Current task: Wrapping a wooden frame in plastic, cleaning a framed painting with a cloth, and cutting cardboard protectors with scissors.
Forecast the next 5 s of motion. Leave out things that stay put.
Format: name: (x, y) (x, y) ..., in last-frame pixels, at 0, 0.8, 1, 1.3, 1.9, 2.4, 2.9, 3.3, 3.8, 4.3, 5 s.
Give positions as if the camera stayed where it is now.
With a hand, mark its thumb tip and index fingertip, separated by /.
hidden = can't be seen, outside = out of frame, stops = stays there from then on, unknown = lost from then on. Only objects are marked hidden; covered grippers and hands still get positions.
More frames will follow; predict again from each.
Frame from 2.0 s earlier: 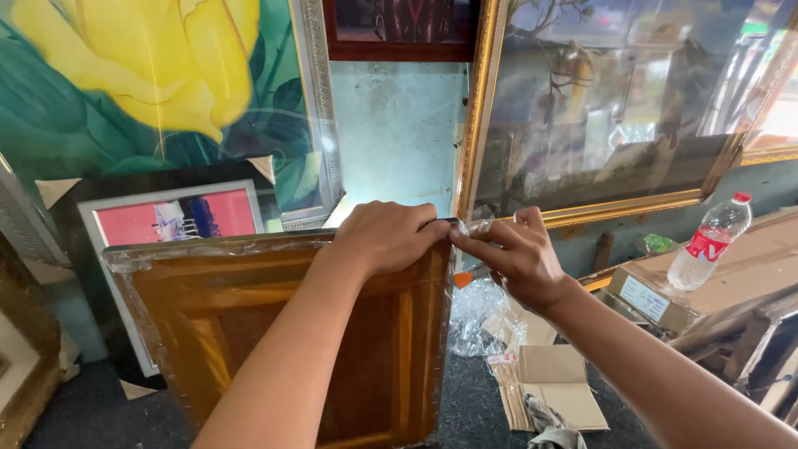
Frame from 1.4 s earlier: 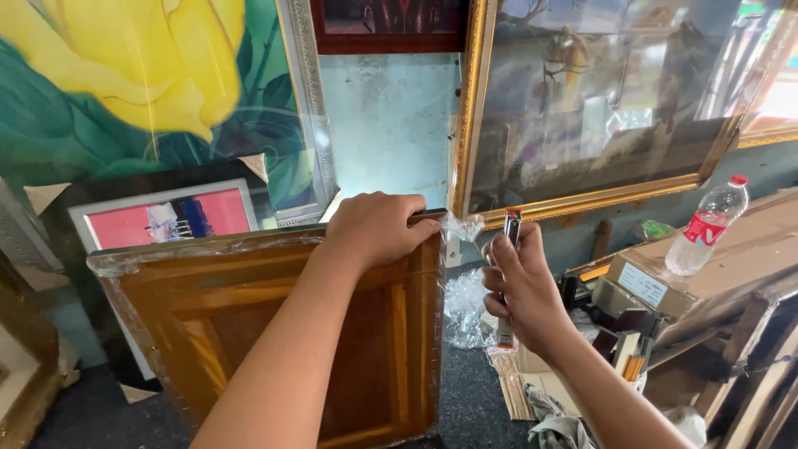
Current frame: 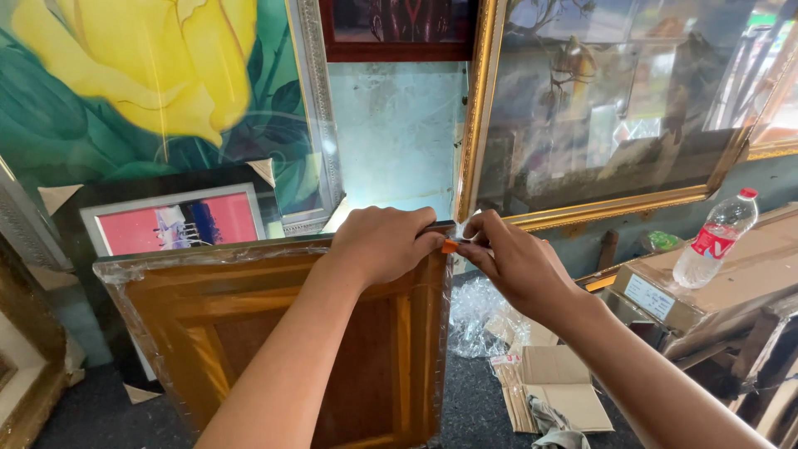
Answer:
metal stapler with orange tips: (476, 247) (463, 236) (483, 247) (474, 259) (396, 322) (442, 325) (488, 306) (470, 253) (464, 248) (467, 245) (489, 244)
left hand: (437, 232)/(420, 248) (450, 236)/(418, 247) (443, 232)/(414, 247) (431, 233)/(411, 245) (449, 244)/(404, 249) (440, 258)/(404, 239) (424, 259)/(413, 238) (426, 257)/(416, 239) (433, 262)/(416, 242) (444, 240)/(408, 244) (426, 291)/(428, 223)
right hand: (462, 247)/(473, 236) (456, 241)/(457, 241) (452, 255)/(460, 244) (448, 262)/(460, 233) (412, 254)/(411, 271) (451, 277)/(423, 278) (484, 237)/(481, 263) (450, 256)/(458, 245) (443, 249)/(457, 242) (440, 247)/(448, 242) (489, 220)/(479, 218)

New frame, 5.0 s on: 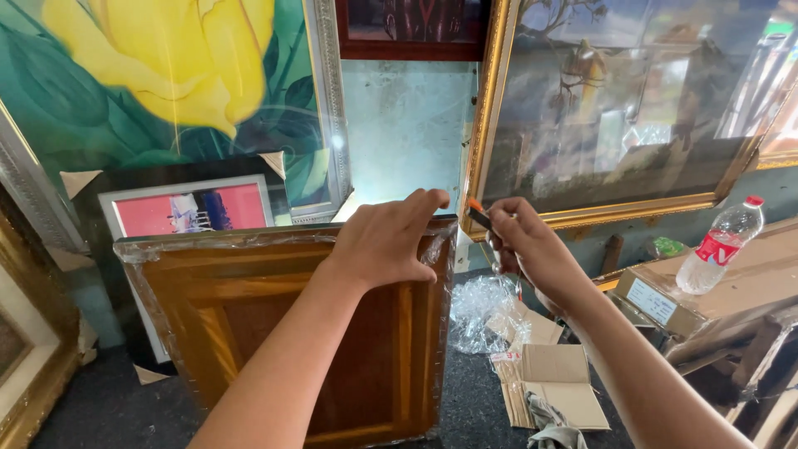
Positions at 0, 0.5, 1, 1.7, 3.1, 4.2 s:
metal stapler with orange tips: (496, 239) (496, 261) (488, 244) (463, 238) (464, 238) (473, 232)
left hand: (434, 283)/(438, 217) (425, 237)/(414, 238) (415, 228)/(428, 231) (431, 237)/(408, 216) (427, 240)/(417, 225) (422, 225)/(414, 230)
right hand: (497, 216)/(487, 214) (497, 216)/(485, 216) (487, 209)/(486, 245) (457, 237)/(457, 227) (442, 241)/(445, 214) (453, 240)/(460, 221)

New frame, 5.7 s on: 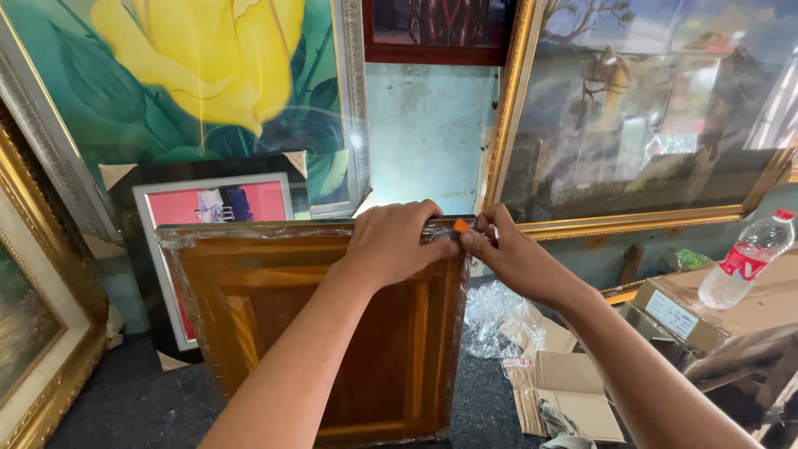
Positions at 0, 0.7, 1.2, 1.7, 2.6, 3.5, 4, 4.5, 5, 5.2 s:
black-framed abstract painting with brown back: (327, 334) (329, 332) (323, 333) (320, 334) (324, 334) (349, 326) (425, 323) outside outside outside
metal stapler with orange tips: (474, 231) (499, 274) (471, 235) (465, 251) (460, 240) (524, 421) outside outside stops
left hand: (454, 245)/(438, 223) (433, 229)/(428, 235) (427, 229)/(433, 218) (423, 229)/(421, 228) (436, 236)/(425, 229) (463, 238)/(414, 230) (464, 252)/(431, 257) outside outside outside
right hand: (463, 234)/(481, 236) (490, 205)/(482, 246) (457, 238)/(454, 215) (452, 250)/(463, 243) (454, 249)/(466, 246) (516, 427)/(521, 448) outside (448, 441)/outside outside outside

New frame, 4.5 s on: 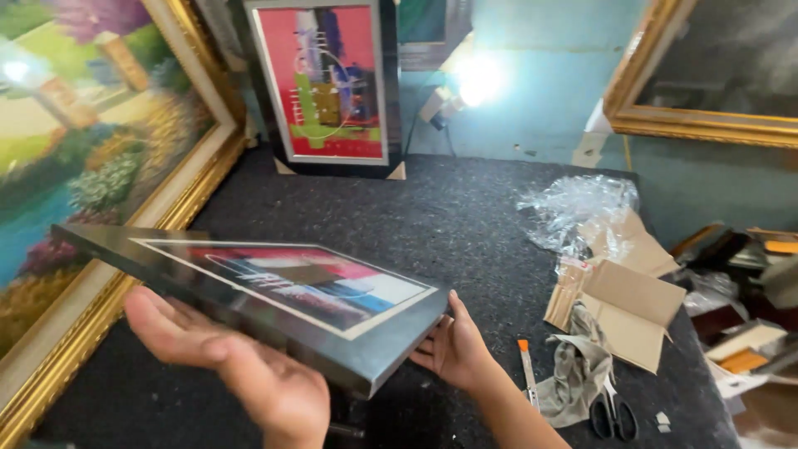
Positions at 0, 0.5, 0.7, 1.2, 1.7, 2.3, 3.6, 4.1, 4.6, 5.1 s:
black-framed abstract painting with brown back: (287, 284) (285, 348) (311, 331) (371, 296) (384, 287) (416, 287) stops
grey cloth: (576, 374) (576, 374) (576, 374) (576, 374) (576, 374) (579, 354) (362, 349) (410, 331) (356, 321) (402, 317)
left hand: (211, 347)/(133, 294) outside/(166, 439) (196, 398)/(197, 380) (274, 301)/(283, 294) (290, 287)/(301, 284) (314, 300)/(310, 285) (350, 322)/(373, 292) (331, 292)/(340, 290) (311, 282)/(337, 282) (358, 301)/(364, 322)
right hand: (450, 292)/(411, 307) (407, 347)/(400, 352) (424, 355)/(413, 355) (420, 364)/(416, 361) (417, 371)/(402, 387) (592, 350)/(604, 365) (373, 354)/(402, 296) (410, 303)/(418, 308) (399, 305)/(390, 308) (412, 310)/(409, 314)

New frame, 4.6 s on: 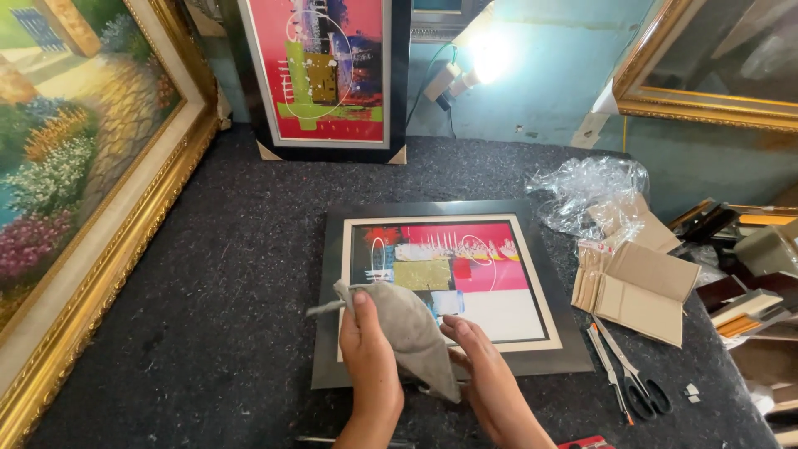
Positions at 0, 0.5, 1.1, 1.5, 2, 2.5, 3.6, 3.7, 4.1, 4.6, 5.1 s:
grey cloth: (405, 334) (452, 325) (423, 337) (409, 336) (482, 326) (386, 341) (351, 344) (373, 330) (495, 226) (354, 217) (498, 202)
left hand: (357, 297)/(380, 293) (402, 311)/(403, 332) (388, 303)/(414, 312) (409, 304)/(395, 320) (330, 290)/(321, 294) (318, 326)/(314, 303) (323, 292)/(312, 310) (323, 292)/(312, 309) (328, 291)/(313, 311) stops
right hand: (463, 316)/(438, 316) (470, 318)/(463, 322) (453, 338)/(468, 321) (449, 329)/(442, 308) (494, 293)/(485, 296) (382, 344)/(389, 322) (336, 361)/(347, 340) (367, 337)/(365, 321) (496, 224)/(503, 224) (345, 219)/(346, 211) (495, 201)/(499, 199)

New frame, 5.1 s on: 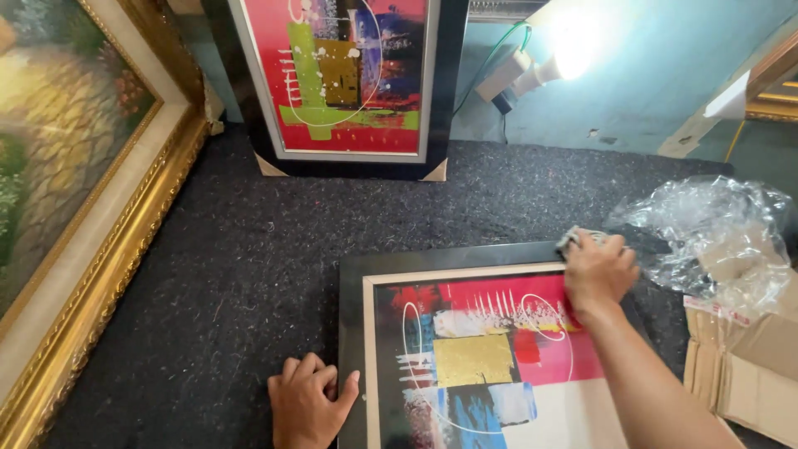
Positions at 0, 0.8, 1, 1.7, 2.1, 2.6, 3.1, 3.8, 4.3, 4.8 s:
grey cloth: (577, 242) (564, 246) (547, 243) (514, 232) (443, 246) (328, 337) (335, 334) outside (613, 448) outside
left hand: (354, 374)/(328, 399) (351, 370)/(327, 398) (352, 369)/(329, 397) (332, 356)/(328, 388) (339, 361)/(334, 372) (298, 363)/(311, 355) (289, 372)/(304, 339) (345, 380)/(321, 345) (349, 372)/(326, 341) (346, 370)/(324, 341)
right hand: (574, 241)/(577, 236) (574, 251)/(576, 245) (562, 241)/(558, 244) (516, 231)/(511, 227) (444, 237)/(451, 233) (320, 341)/(332, 339) (329, 338)/(328, 316) outside outside/(616, 432) outside

